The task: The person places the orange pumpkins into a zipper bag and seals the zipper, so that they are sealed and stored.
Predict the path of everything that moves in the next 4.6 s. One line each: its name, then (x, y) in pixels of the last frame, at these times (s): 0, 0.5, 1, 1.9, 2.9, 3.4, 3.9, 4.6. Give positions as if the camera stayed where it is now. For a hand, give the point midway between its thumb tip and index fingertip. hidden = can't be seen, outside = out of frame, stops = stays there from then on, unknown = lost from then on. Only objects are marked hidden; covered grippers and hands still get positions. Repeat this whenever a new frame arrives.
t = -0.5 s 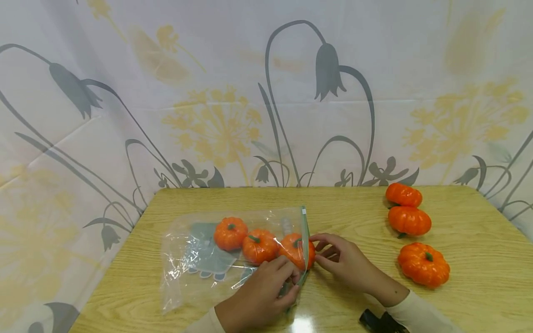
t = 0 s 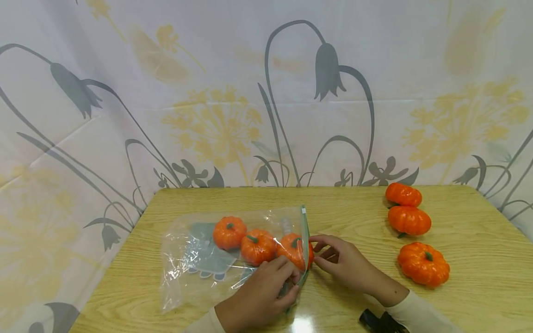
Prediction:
small orange pumpkin: (424, 265) (424, 265) (424, 265) (424, 265) (420, 264) (419, 264) (411, 264) (386, 266)
right hand: (310, 246) (314, 244) (319, 242) (367, 255) (404, 257) (404, 259) (396, 258) (373, 262)

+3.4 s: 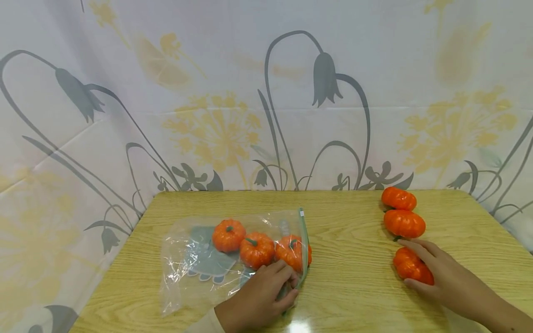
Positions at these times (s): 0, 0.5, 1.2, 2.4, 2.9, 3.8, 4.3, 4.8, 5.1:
small orange pumpkin: (229, 236) (229, 236) (229, 236) (229, 236) (225, 234) (213, 232) (208, 231) stops
small orange pumpkin: (257, 251) (257, 251) (257, 251) (257, 251) (252, 250) (240, 247) (236, 244) (233, 240) (233, 240)
small orange pumpkin: (293, 253) (293, 253) (293, 253) (293, 253) (286, 252) (274, 246) (270, 243) stops
small orange pumpkin: (414, 265) (406, 265) (382, 267) (328, 275) (322, 273) (309, 260) (304, 256) (302, 255) (302, 252)
left hand: (299, 289) (299, 288) (299, 288) (299, 287) (299, 287) (299, 287) (300, 286) (299, 282) (296, 275)
right hand: (400, 261) (392, 260) (370, 263) (319, 274) (312, 272) (301, 258) (301, 254) (302, 252) (303, 249)

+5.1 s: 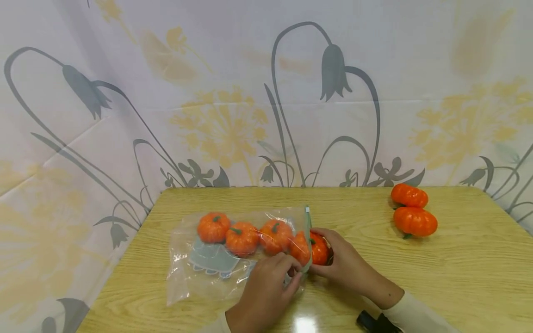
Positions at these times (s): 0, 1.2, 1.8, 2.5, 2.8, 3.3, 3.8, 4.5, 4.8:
small orange pumpkin: (309, 250) (301, 255) (297, 252) (293, 251) stops
right hand: (310, 247) (307, 254) (304, 249) (305, 244) (306, 250) (324, 235) (347, 226) (369, 221) (382, 219)

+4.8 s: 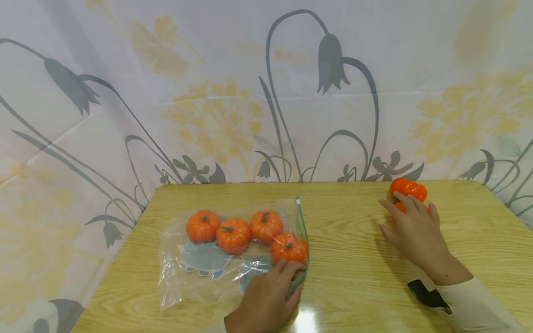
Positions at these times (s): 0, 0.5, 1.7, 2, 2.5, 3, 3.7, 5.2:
small orange pumpkin: (414, 211) (409, 213) (409, 215) (407, 216) (406, 217) (400, 217) (387, 219) (344, 236)
small orange pumpkin: (408, 191) (408, 191) (408, 191) (408, 191) (412, 193) (415, 197) (414, 203) (414, 203)
right hand: (381, 215) (388, 212) (398, 215) (395, 217) (396, 219) (391, 219) (377, 220) (342, 226)

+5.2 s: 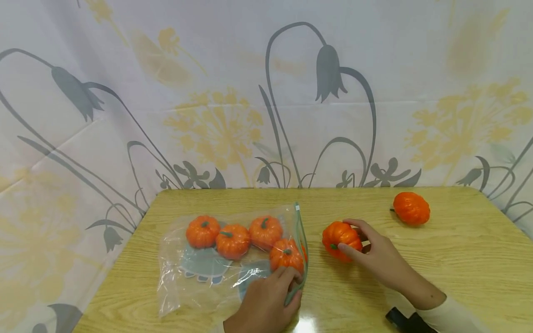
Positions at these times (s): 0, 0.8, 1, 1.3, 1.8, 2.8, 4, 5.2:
small orange pumpkin: (287, 257) (287, 257) (287, 257) (287, 257) (277, 263) (264, 264) (254, 266) (244, 274)
small orange pumpkin: (342, 240) (328, 250) (326, 247) (323, 244) (313, 251) (303, 260) (292, 260) (283, 261)
right hand: (341, 231) (330, 235) (328, 231) (325, 227) (318, 234) (309, 253) (309, 256) (308, 260)

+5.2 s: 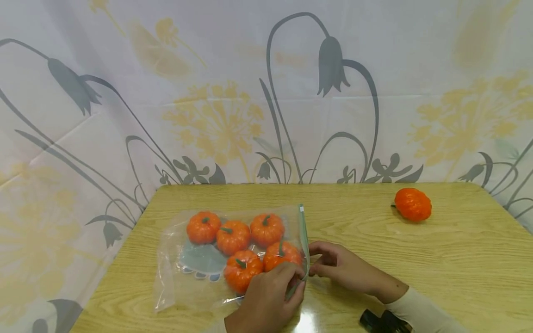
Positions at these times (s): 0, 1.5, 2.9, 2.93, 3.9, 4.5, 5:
small orange pumpkin: (413, 204) (413, 204) (411, 202) (411, 202) (363, 219) (335, 221) (322, 231)
right hand: (308, 256) (384, 204) (400, 203) (400, 203) (358, 215) (336, 217) (327, 226)

